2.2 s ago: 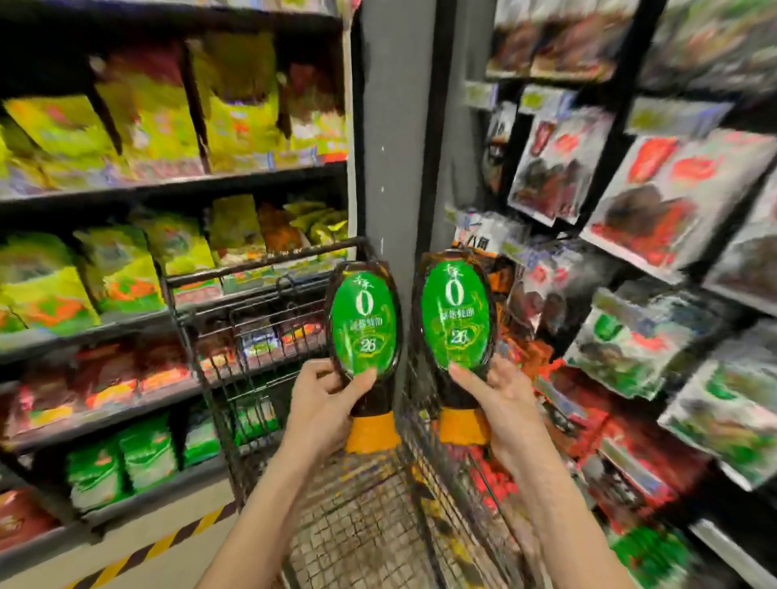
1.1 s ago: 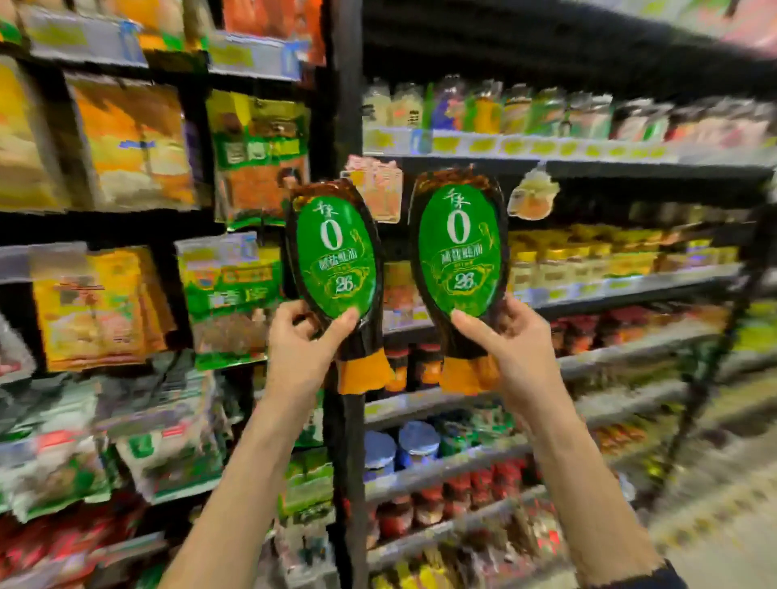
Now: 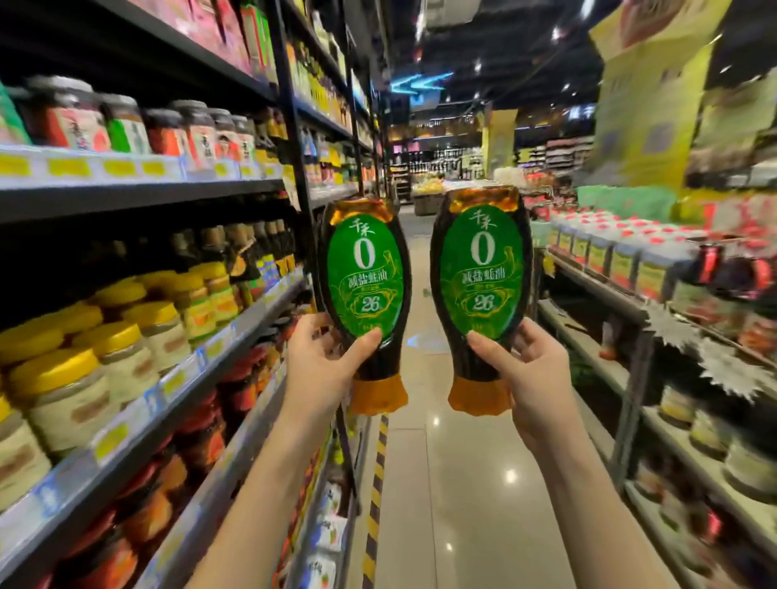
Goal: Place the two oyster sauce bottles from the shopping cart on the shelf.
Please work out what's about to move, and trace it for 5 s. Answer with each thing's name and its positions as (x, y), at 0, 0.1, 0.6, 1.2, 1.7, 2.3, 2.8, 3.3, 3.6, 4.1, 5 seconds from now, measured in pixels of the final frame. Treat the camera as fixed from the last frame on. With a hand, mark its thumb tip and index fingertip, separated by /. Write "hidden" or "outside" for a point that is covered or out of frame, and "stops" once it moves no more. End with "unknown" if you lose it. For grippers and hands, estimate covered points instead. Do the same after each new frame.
green-label oyster sauce bottle with orange cap: (367, 295) (388, 287) (416, 248) (366, 237) (350, 234) (336, 233) (315, 237) (314, 235) (311, 239) (313, 237) (319, 241)
green-label oyster sauce bottle with orange cap: (482, 291) (484, 277) (475, 232) (407, 227) (381, 229) (358, 221) (316, 230) (305, 242) (299, 248) (297, 250) (306, 244)
left hand: (377, 331)/(352, 312) (396, 318)/(374, 299) (426, 263)/(407, 256) (373, 249)/(360, 244) (358, 245)/(347, 241) (349, 241)/(335, 240) (329, 244)/(313, 243) (329, 241)/(311, 243) (326, 247)/(311, 245) (329, 244)/(312, 244) (334, 247)/(317, 248)
right hand: (466, 336)/(482, 310) (471, 317)/(484, 294) (468, 257)/(472, 244) (407, 245)/(406, 239) (381, 241)/(375, 239) (365, 233)/(353, 233) (320, 245)/(312, 238) (308, 255)/(300, 246) (307, 258)/(295, 252) (306, 259)/(292, 250) (315, 246)/(304, 238)

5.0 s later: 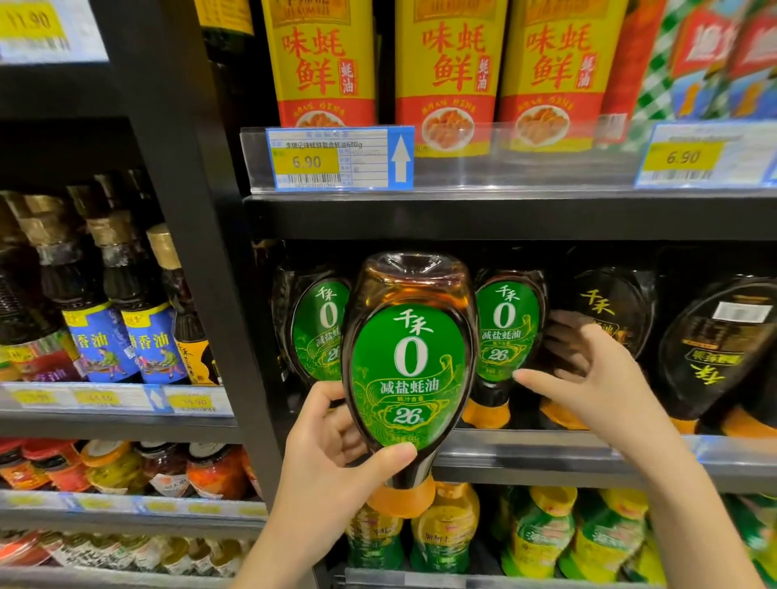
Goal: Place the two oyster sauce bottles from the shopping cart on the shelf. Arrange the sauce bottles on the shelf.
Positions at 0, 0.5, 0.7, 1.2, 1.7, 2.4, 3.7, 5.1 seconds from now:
green-label oyster sauce bottle with orange cap: (408, 379) (452, 379) (450, 355) (423, 365) (411, 346) (413, 343) (435, 365) (435, 365)
left hand: (424, 459)/(379, 394) (450, 456)/(408, 391) (430, 407)/(389, 351) (426, 400)/(385, 343) (419, 386)/(384, 348) (421, 377)/(362, 324) (433, 377)/(352, 316) outside
right hand: (509, 375)/(534, 320) (465, 385)/(477, 266) (467, 368)/(493, 245) (434, 370)/(445, 296) (412, 323)/(411, 245) (452, 312)/(484, 238) (474, 380)/(565, 308) outside/(26, 519)

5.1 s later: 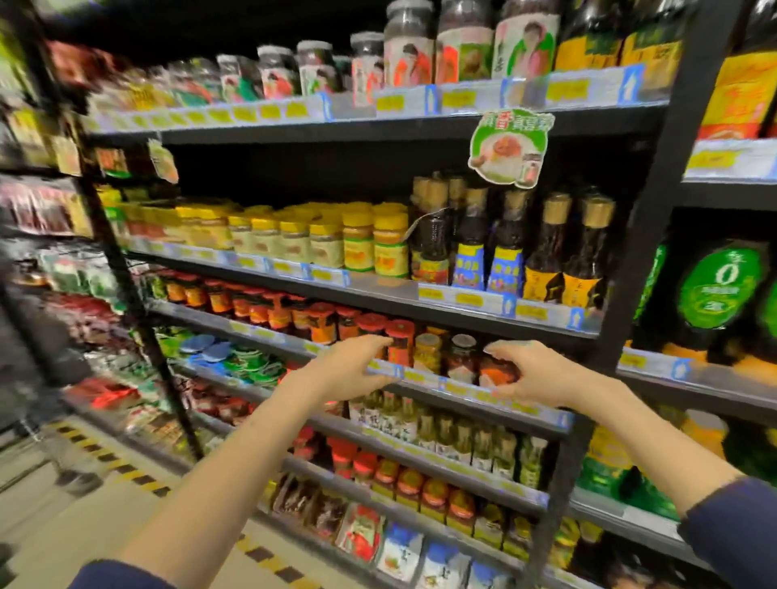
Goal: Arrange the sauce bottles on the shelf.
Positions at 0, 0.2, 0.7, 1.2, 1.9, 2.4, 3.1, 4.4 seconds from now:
left hand: (394, 374)/(394, 332) (351, 348)/(352, 311) (324, 280)/(326, 243) (337, 247)/(345, 202) (357, 242)/(364, 200) (360, 240)/(366, 200) (303, 241)/(310, 205) (299, 238)/(312, 212)
right hand: (483, 388)/(477, 342) (430, 363)/(424, 320) (370, 295)/(367, 253) (370, 250)/(371, 197) (382, 248)/(390, 216) (385, 247)/(391, 210) (336, 249)/(338, 211) (321, 240)/(332, 227)

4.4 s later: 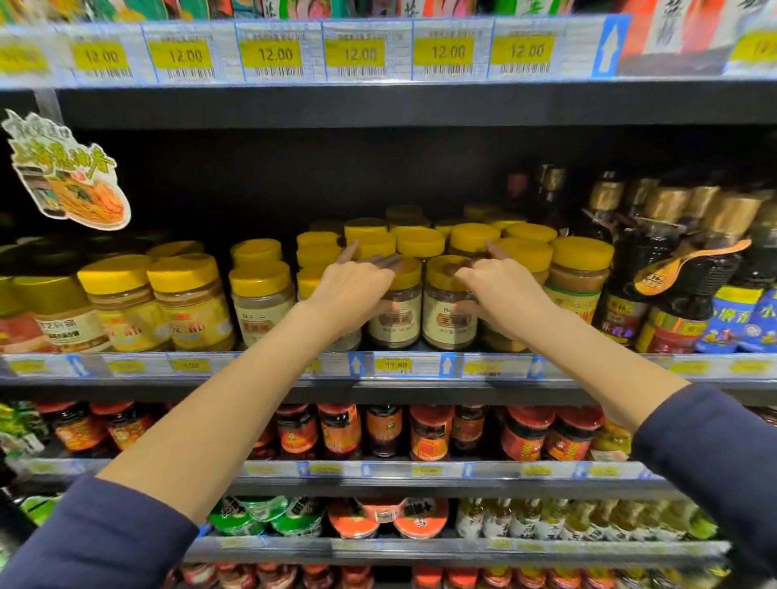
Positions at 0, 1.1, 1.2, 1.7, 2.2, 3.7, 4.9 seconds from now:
left hand: (396, 301)/(406, 252) (256, 307)/(274, 250) (253, 308)/(272, 256) (271, 309)/(261, 280) (270, 303)/(265, 271) (133, 305)/(130, 278) outside/(13, 264)
right hand: (454, 302)/(454, 274) (308, 302)/(311, 250) (304, 305)/(311, 255) (320, 307)/(325, 268) (319, 305)/(325, 265) (179, 309)/(199, 265) (31, 314)/(39, 265)

